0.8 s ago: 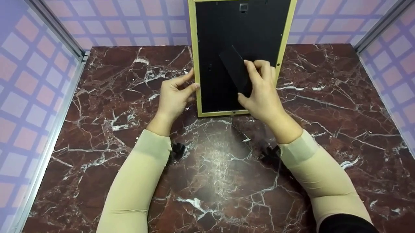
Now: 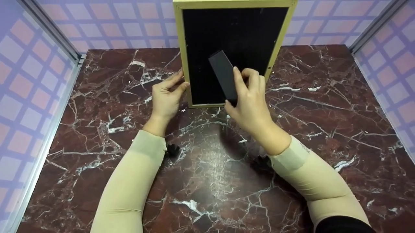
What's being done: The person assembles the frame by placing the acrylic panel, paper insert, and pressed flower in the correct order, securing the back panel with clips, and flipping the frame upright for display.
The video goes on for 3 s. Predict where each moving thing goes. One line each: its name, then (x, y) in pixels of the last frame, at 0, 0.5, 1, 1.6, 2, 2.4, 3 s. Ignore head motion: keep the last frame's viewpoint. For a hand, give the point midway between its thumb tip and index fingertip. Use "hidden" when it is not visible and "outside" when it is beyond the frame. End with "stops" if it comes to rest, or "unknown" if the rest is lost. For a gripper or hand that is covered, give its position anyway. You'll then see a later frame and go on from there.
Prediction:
right hand: (229, 82) (229, 83) (231, 81) (279, 47) (278, 44) (278, 43) (281, 41)

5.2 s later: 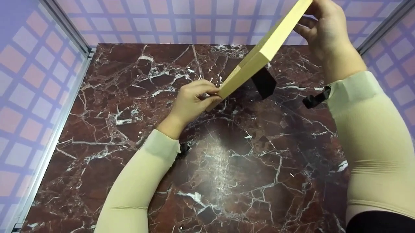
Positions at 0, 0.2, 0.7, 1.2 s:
left hand: (218, 92) (223, 95) (234, 102) (229, 94)

